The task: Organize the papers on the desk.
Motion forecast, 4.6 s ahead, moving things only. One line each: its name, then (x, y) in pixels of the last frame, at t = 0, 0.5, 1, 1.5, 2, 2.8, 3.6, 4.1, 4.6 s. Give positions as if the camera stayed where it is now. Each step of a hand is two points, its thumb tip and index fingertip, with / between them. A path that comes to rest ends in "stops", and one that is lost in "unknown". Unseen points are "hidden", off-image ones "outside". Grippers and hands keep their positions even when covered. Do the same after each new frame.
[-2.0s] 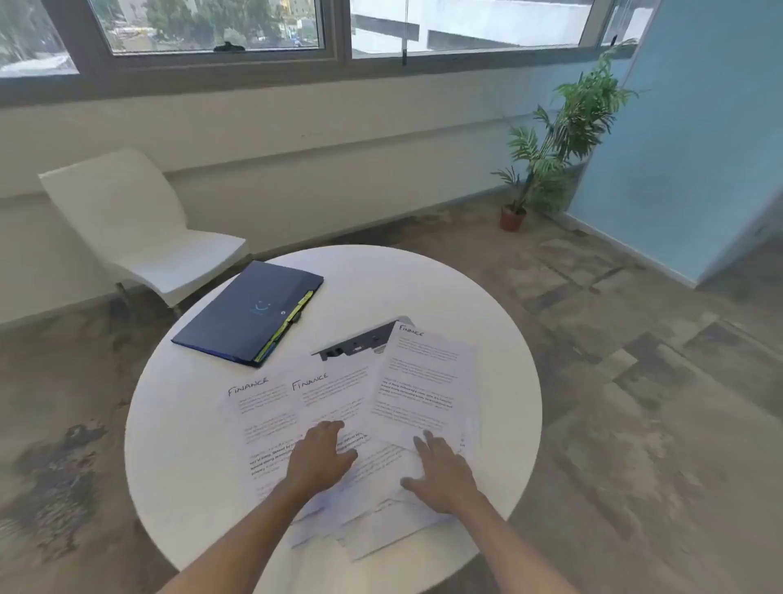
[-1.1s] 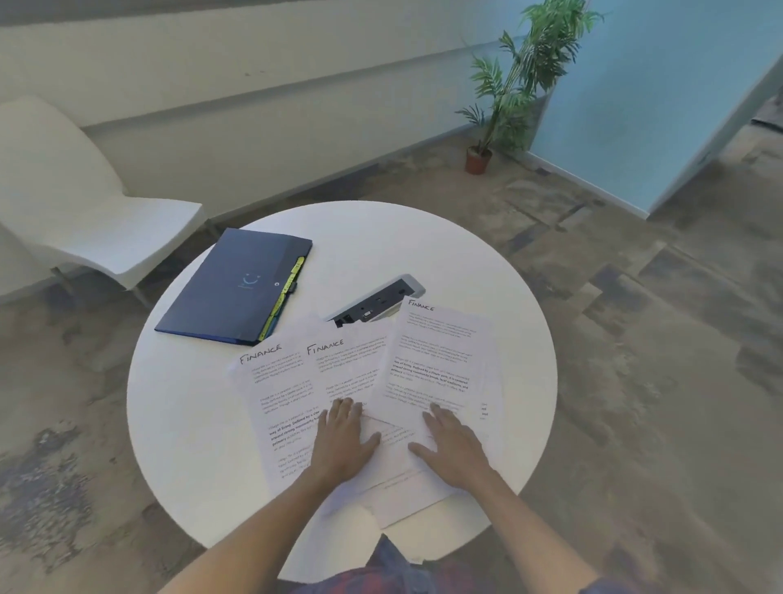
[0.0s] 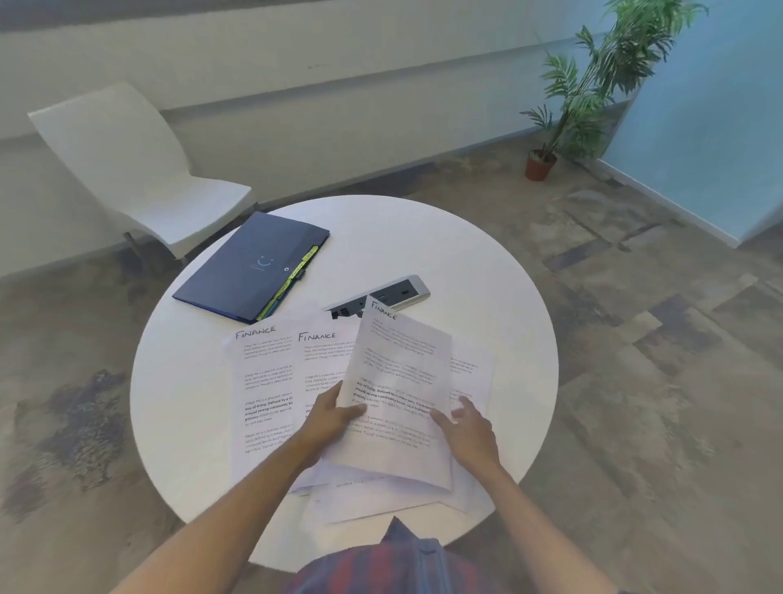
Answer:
paper sheet headed FINANCE: (398, 392) (386, 391) (398, 387) (400, 376) (377, 371) (366, 338) (371, 357) (369, 359) (361, 366)
paper sheet headed FINANCE: (333, 398) (333, 398) (333, 398) (319, 392) (355, 376) hidden hidden hidden hidden
left hand: (363, 409)/(367, 389) (347, 418)/(350, 402) (315, 404)/(309, 401) (330, 404)/(290, 393) (324, 370)/(327, 360) (321, 353)/(328, 339) (334, 352)/(339, 337) (329, 349)/(334, 346) (313, 352)/(320, 356)
right hand: (432, 409)/(458, 398) (419, 404)/(418, 399) (432, 396)/(430, 386) (432, 382)/(429, 376) (412, 376)/(409, 372) (399, 337)/(414, 315) (395, 348)/(404, 334) (399, 350)/(398, 347) (393, 363)/(391, 360)

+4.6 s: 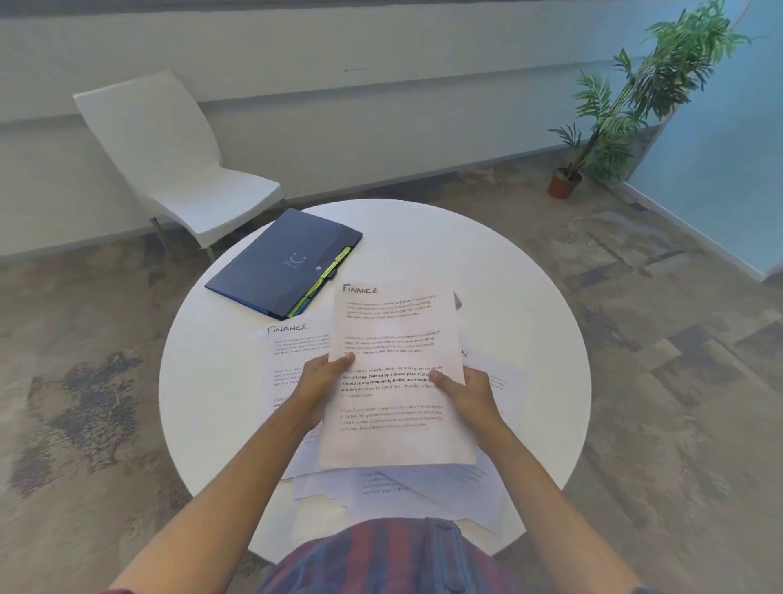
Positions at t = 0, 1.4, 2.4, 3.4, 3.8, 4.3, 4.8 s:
paper sheet headed FINANCE: (396, 372) (422, 345) (415, 307) (421, 369) (423, 379) (403, 374) (394, 386)
paper sheet headed FINANCE: (301, 394) (338, 341) (411, 327) hidden hidden hidden hidden
left hand: (351, 354)/(356, 359) (327, 343)/(331, 329) (373, 334)/(377, 317) (391, 356)/(393, 340) (393, 371)/(396, 357) (369, 368)/(371, 363) (357, 410)/(360, 404)
right hand: (432, 373)/(429, 370) (460, 351)/(455, 343) (449, 325)/(444, 321) (447, 359)/(457, 348) (450, 381)/(456, 368) (441, 384)/(438, 383) (429, 396)/(427, 392)

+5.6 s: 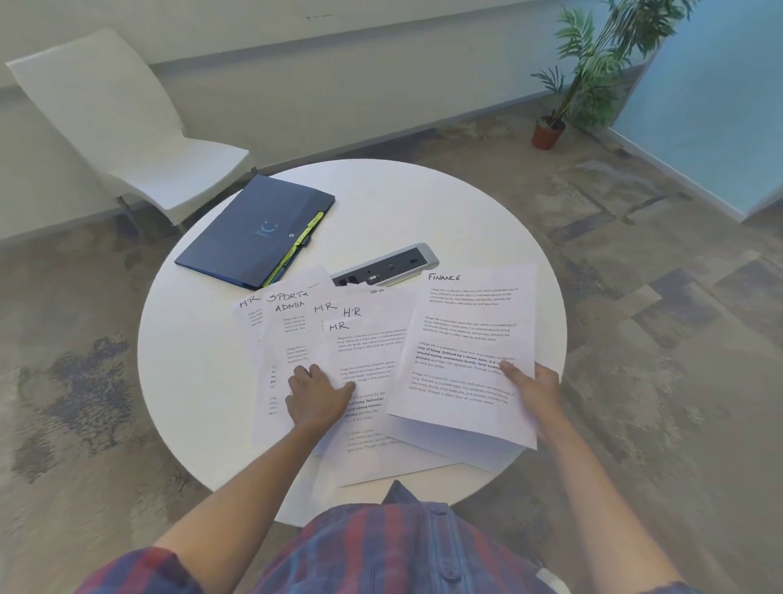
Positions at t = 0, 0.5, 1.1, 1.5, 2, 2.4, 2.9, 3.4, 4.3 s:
paper sheet headed FINANCE: (470, 352) (475, 361) (469, 355) (465, 365) (462, 361) (461, 355) (452, 344) (464, 335) (463, 323)
paper sheet headed HR: (373, 398) (380, 400) (388, 404) (381, 395) stops
paper sheet headed HR: (321, 343) (328, 339) (345, 340) (356, 336) (345, 333) (345, 333) (345, 333) (347, 333) (349, 326)
paper sheet headed ADMIN: hidden hidden (331, 349) (331, 349) (320, 354) (321, 362) (320, 369) (324, 373) (325, 361)
left hand: (352, 383)/(315, 375) (377, 394)/(316, 368) (341, 371)/(332, 368) (345, 361)/(349, 366) (301, 367)/(309, 337) (332, 385)/(310, 352) (324, 365)/(304, 352) (341, 297)/(346, 282) (358, 301)/(357, 285)
right hand: (502, 362)/(502, 359) (509, 372)/(509, 366) (500, 363)/(500, 360) (497, 373)/(496, 371) (493, 370)/(493, 368) (492, 365)/(491, 361) (483, 353)/(482, 349) (494, 347)/(495, 341) (491, 331)/(491, 327)

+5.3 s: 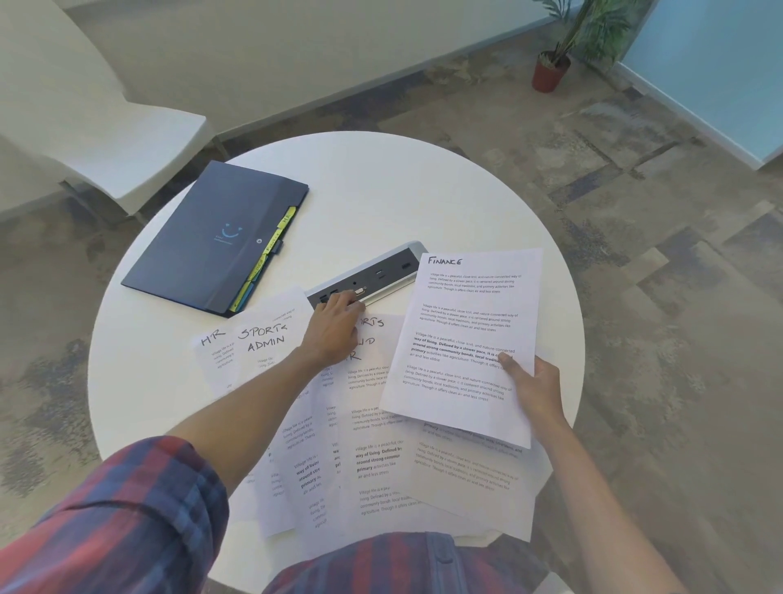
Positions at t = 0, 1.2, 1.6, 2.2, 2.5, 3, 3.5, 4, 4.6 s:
paper sheet headed FINANCE: (467, 343) (489, 335) (515, 351) (503, 348) (483, 342) (467, 345) (436, 354) (417, 356) (418, 349)
paper sheet headed HR: (382, 438) (385, 403) (398, 426) (397, 435) (410, 443) stops
paper sheet headed HR: (330, 386) (331, 374) (334, 375) (338, 365) (332, 356) (333, 369) (351, 361) stops
paper sheet headed ADMIN: (303, 441) (302, 418) (306, 419) (301, 420) (294, 427) (301, 423) (307, 415) (325, 406) (325, 405)
paper sheet headed SPORTS: (379, 333) (394, 296) (390, 291) stops
left hand: (353, 323)/(359, 309) (371, 310)/(366, 282) (400, 369)/(383, 302) (363, 373)/(340, 338) (358, 412)/(324, 366) (331, 398)/(283, 369) (336, 419)/(283, 373) (318, 412)/(275, 377) (298, 400)/(251, 379)
right hand: (501, 354)/(500, 346) (521, 350)/(520, 344) (546, 366)/(548, 364) (533, 362)/(535, 358) (516, 355)/(518, 346) (500, 357)/(502, 344) (472, 363)/(474, 349) (455, 363)/(455, 353) (454, 354)/(453, 345)

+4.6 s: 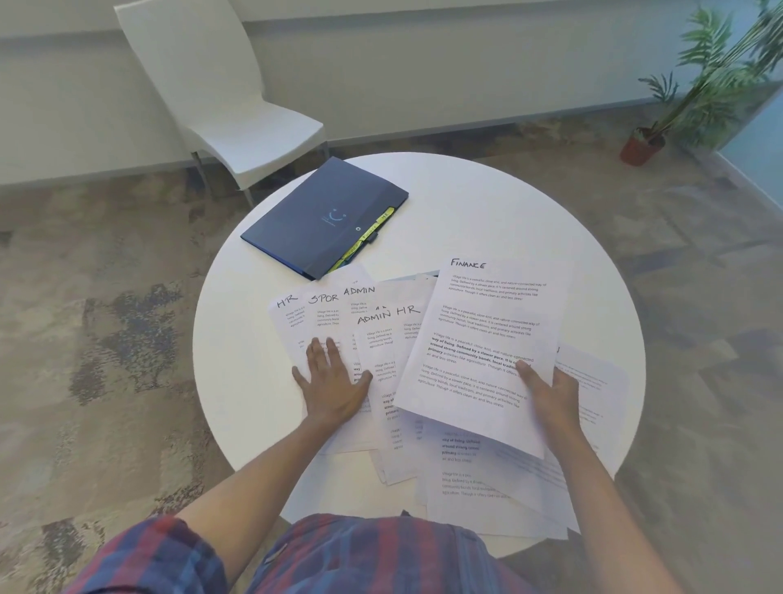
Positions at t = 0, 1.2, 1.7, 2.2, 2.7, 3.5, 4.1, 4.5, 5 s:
paper sheet headed FINANCE: (487, 349) (452, 218) (455, 210) stops
paper sheet headed HR: (410, 343) (410, 343) (410, 343) (410, 343) (410, 343) (414, 358) (417, 357) (420, 348) (411, 360)
paper sheet headed ADMIN: (384, 382) (384, 382) (384, 382) (384, 382) (384, 382) (384, 382) (391, 372) (390, 366) (385, 372)
left hand: (366, 368)/(329, 340) (404, 235)/(408, 231) (414, 227)/(398, 218) (413, 350)/(400, 328) (383, 399)/(345, 373) (384, 376)/(383, 368) (426, 379)/(418, 388) (406, 401)/(410, 393) (394, 414)/(407, 410)
right hand: (521, 361)/(521, 353) (498, 245)/(493, 235) (495, 244)/(500, 241) (483, 364)/(487, 352) (396, 421)/(439, 380) (417, 412)/(427, 395) (445, 386)/(436, 386) (414, 459)/(459, 408) (448, 443)/(444, 453)

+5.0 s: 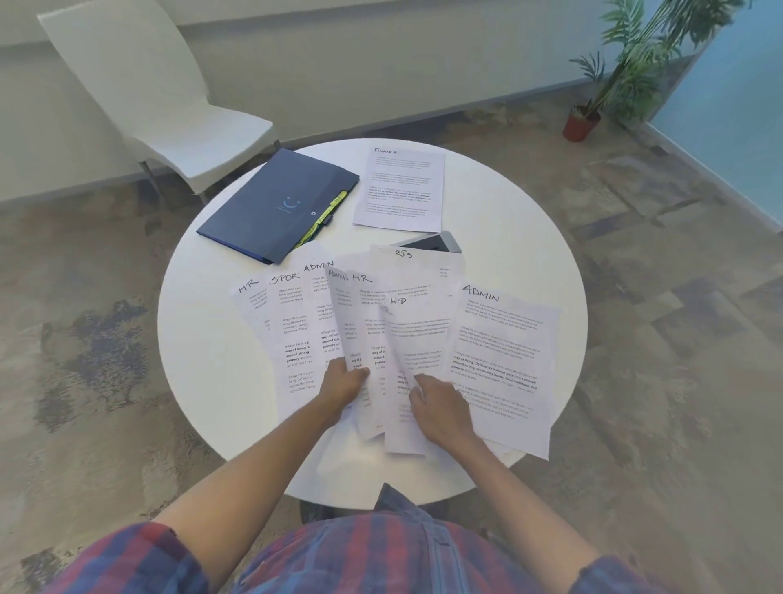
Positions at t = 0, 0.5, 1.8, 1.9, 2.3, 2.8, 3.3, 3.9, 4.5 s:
paper sheet headed HR: (422, 377) (396, 399) (364, 412) stops
paper sheet headed HR: (376, 328) (377, 310) (362, 316) stops
paper sheet headed ADMIN: (350, 339) (336, 353) (322, 354) stops
paper sheet headed ADMIN: (500, 365) (483, 371) (435, 395) stops
paper sheet headed SPORTS: (437, 269) (437, 269) (445, 281) (444, 279) (440, 276) (447, 279) (463, 279) (458, 275) (458, 275)
paper sheet headed SPORTS: (295, 340) (295, 340) (295, 340) (295, 340) (295, 340) (295, 340) (295, 340) (295, 340) (305, 319)
left hand: (362, 375)/(373, 370) (362, 392)/(362, 378) (374, 378)/(335, 332) (374, 377)/(335, 332) (374, 378)/(335, 331) (372, 376)/(328, 330) (349, 341)/(311, 318) (302, 306)/(274, 296) (312, 301)/(318, 289)
right hand: (413, 391)/(410, 402) (420, 390)/(451, 362) (447, 283)/(469, 286) (447, 283)/(461, 286) (439, 277)/(448, 251) (454, 257)/(457, 252) (424, 267)/(429, 247) (374, 306)/(375, 287) (361, 284)/(358, 242)

